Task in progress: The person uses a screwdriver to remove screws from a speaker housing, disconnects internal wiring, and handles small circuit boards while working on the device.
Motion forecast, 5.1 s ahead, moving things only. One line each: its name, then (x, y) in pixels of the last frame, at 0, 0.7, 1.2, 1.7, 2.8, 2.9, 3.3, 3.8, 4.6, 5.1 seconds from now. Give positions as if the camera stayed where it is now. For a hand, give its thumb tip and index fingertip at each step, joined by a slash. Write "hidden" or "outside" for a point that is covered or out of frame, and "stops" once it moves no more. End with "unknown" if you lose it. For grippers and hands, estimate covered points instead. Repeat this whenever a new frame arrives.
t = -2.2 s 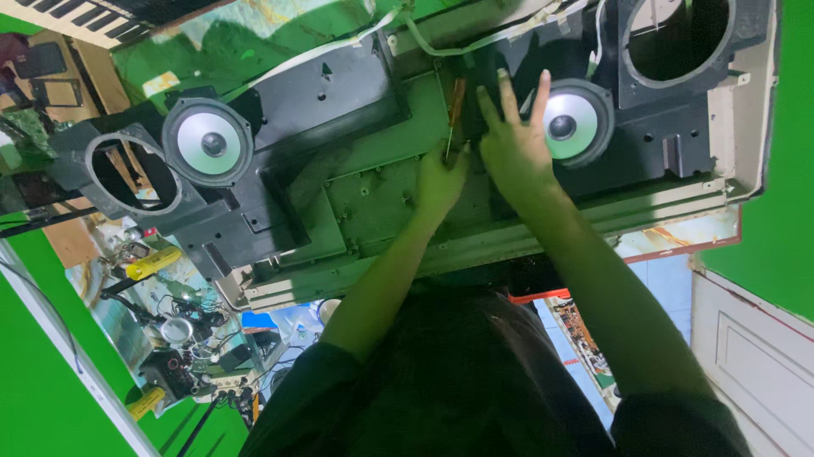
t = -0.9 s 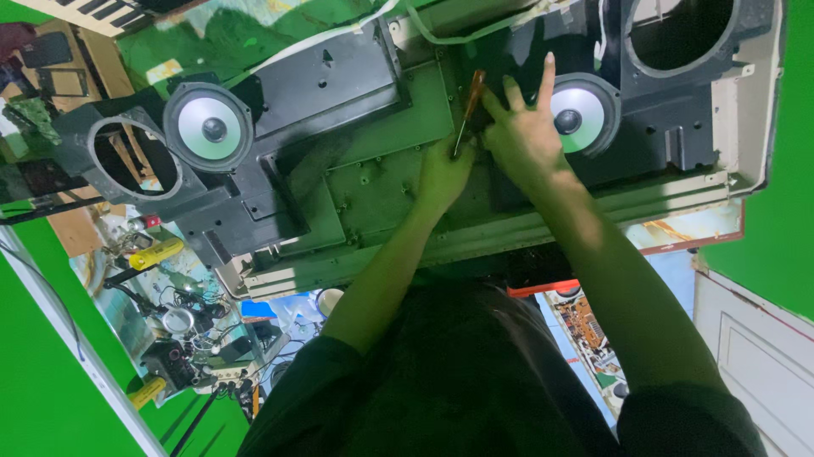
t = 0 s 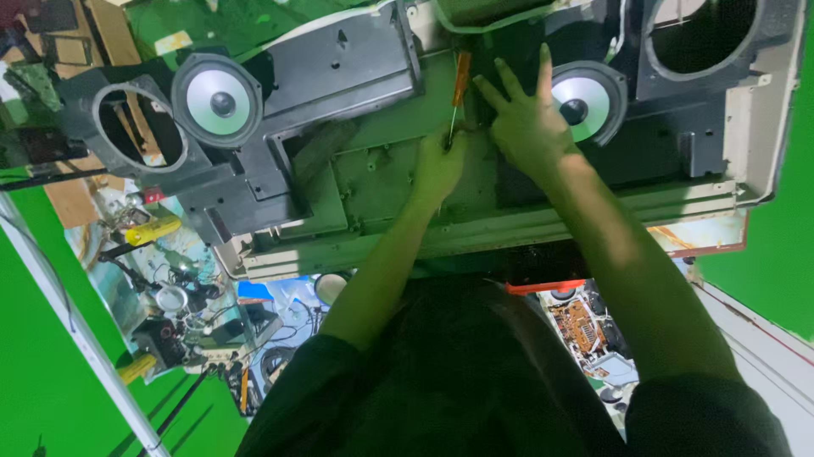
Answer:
orange-handled screwdriver: (458, 94) (489, 125) (532, 278) (534, 283) (548, 378) (551, 373) (556, 250) (531, 198) (534, 195) (535, 190)
left hand: (462, 134)/(467, 124) (494, 181)/(489, 193) (517, 314)/(516, 314) (506, 301)/(509, 295) (465, 290)/(473, 272) (467, 280)/(473, 262) (476, 162)/(468, 146) (484, 136)/(475, 112) (483, 135)/(477, 120) (482, 135)/(478, 118)
right hand: (509, 132)/(519, 133) (532, 202)/(538, 183) (571, 335)/(572, 317) (554, 315)/(557, 295) (555, 390)/(560, 370) (558, 384)/(562, 364) (560, 263)/(565, 248) (530, 209)/(534, 198) (529, 203)/(538, 189) (533, 198)/(545, 187)

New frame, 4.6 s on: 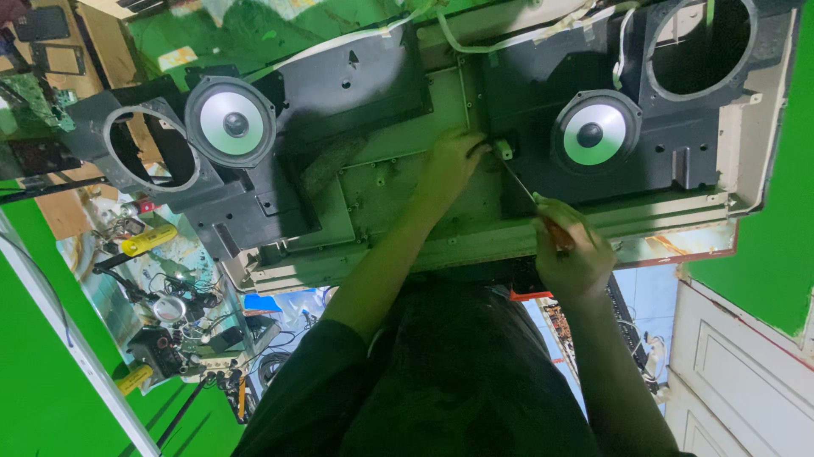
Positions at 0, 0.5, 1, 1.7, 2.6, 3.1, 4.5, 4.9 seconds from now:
orange-handled screwdriver: (542, 212) (543, 208) (534, 143) (524, 140) (530, 139) (525, 141) (540, 137) (516, 140)
left hand: (487, 150)/(480, 135) (485, 150)/(482, 133) (499, 164)/(511, 126) (499, 152)/(511, 137) (514, 147)/(526, 134) (514, 152)/(524, 139) (502, 148)/(513, 131) (507, 144)/(514, 132)
right hand: (536, 219)/(546, 207) (541, 215)/(553, 206) (540, 161)/(536, 144) (537, 147)/(526, 120) (538, 120)/(552, 137) (538, 152)/(539, 126) (519, 131)/(542, 133) (528, 127)/(528, 103)

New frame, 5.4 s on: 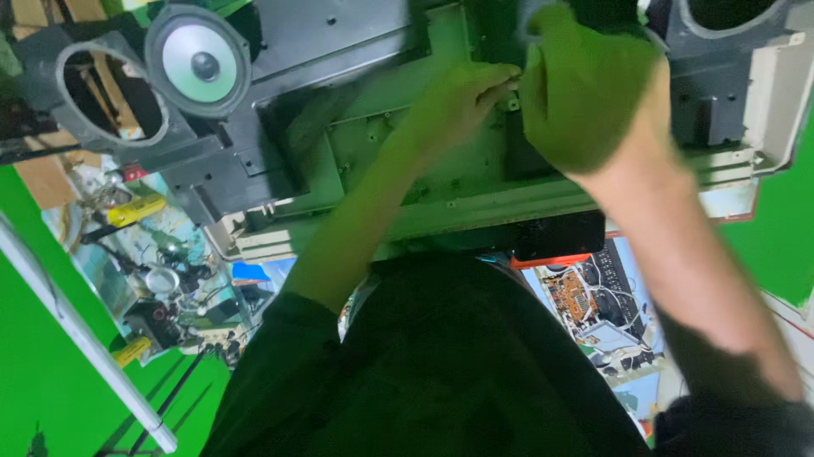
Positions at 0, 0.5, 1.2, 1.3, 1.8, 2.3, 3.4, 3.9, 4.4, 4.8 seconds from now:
orange-handled screwdriver: (523, 76) (539, 77) (564, 79) (550, 80) (497, 60) hidden (532, 87) (533, 94) (533, 102) (522, 99)
left hand: (511, 90)/(515, 72) (516, 79)/(515, 64) (526, 100)/(538, 76) (517, 95)/(532, 81) (487, 97)/(494, 81) (525, 87)/(531, 65) (510, 101)/(519, 79) (509, 112)/(514, 96) (514, 107)/(524, 88) (513, 107)/(526, 87)
right hand: (541, 60)/(540, 26) (525, 31)/(536, 17) (554, 74)/(572, 80) (544, 81)/(559, 80) (486, 87)/(493, 61) (549, 100)/(525, 57) (539, 97)/(537, 64) (523, 129)/(508, 81) (528, 102)/(542, 69) (532, 117)/(529, 67)

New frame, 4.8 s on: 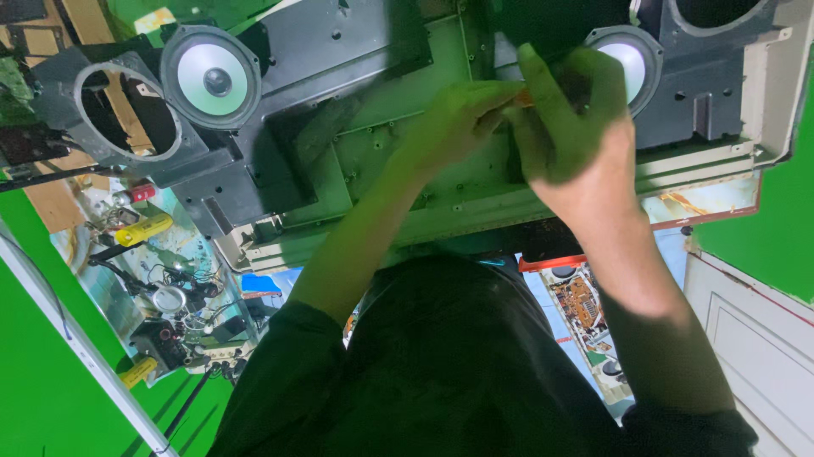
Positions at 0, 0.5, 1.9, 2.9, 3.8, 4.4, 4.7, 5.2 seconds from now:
orange-handled screwdriver: (524, 98) hidden (464, 74) (500, 250) (511, 327) (540, 275) (589, 304) (596, 317)
left hand: (515, 108)/(527, 88) (516, 114)/(530, 96) (457, 112)/(456, 112) (476, 284)/(481, 280) (495, 360)/(488, 345) (526, 300)/(529, 295) (568, 332)/(563, 324) (568, 318)/(576, 303)
right hand: (536, 111)/(531, 62) (547, 131)/(536, 76) (491, 102)/(495, 99) (550, 284)/(550, 267) (581, 360)/(590, 354) (635, 307)/(630, 298) (620, 329)/(618, 304) (634, 339)/(630, 321)

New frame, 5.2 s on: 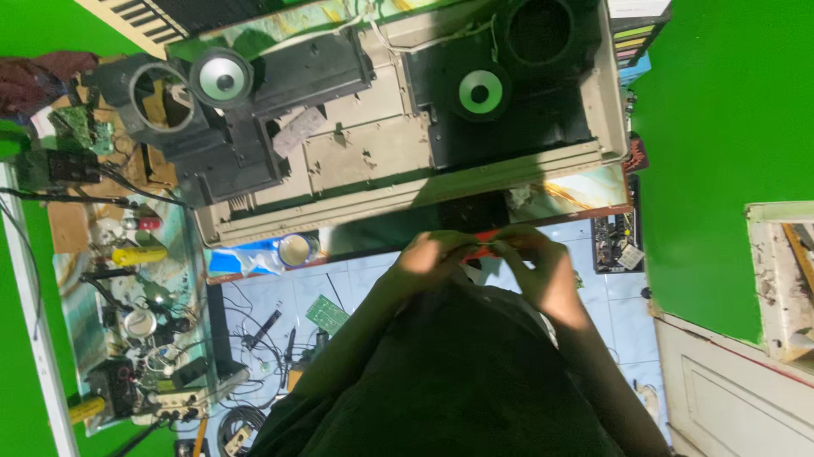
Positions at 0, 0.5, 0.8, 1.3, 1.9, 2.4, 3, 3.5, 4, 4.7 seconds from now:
orange-handled screwdriver: (481, 242) (450, 170) (421, 125) (422, 95) (418, 79) (416, 82) (423, 42) (412, 33) (411, 17) hidden
left hand: (464, 250)/(472, 242) (417, 148)/(421, 132) (407, 103)/(401, 86) (408, 76)/(396, 71) (412, 80)/(405, 77) (412, 79)/(408, 78) (395, 61)/(398, 42) (399, 60)/(409, 46) (410, 42)/(420, 37) (398, 67)/(406, 57)
right hand: (503, 248)/(502, 237) (446, 179)/(449, 161) (418, 139)/(420, 119) (421, 104)/(422, 88) (416, 90)/(417, 70) (415, 92)/(416, 72) (420, 50)/(418, 40) (392, 18)/(406, 6) outside (385, 23)/(379, 10)

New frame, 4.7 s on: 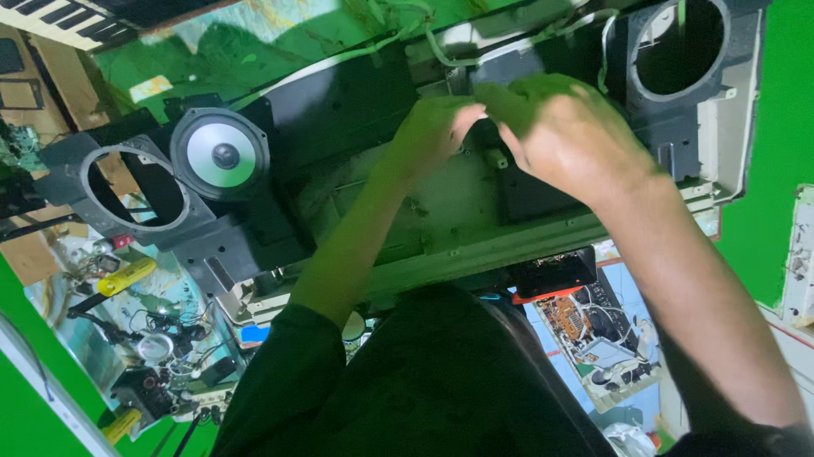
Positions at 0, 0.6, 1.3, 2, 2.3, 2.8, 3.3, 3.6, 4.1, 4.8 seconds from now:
orange-handled screwdriver: hidden hidden (505, 77) (489, 90) (494, 88) (503, 86) (528, 81) (506, 93) (515, 99) (526, 107)
left hand: (475, 119)/(488, 105) (487, 111)/(491, 97) (479, 108)/(478, 100) (479, 104)/(481, 93) (486, 104)/(486, 93) (475, 105)/(496, 84) (499, 102)/(498, 89) (498, 106)/(501, 89) (490, 104)/(487, 89) (497, 117)/(491, 108)
right hand: (502, 116)/(492, 97) (511, 104)/(514, 57) (496, 87)/(506, 75) (503, 95)/(494, 68) (510, 94)/(504, 68) (508, 87)/(507, 82) (529, 72)/(535, 44) (536, 113)/(512, 79) (513, 110)/(498, 72) (519, 105)/(526, 76)

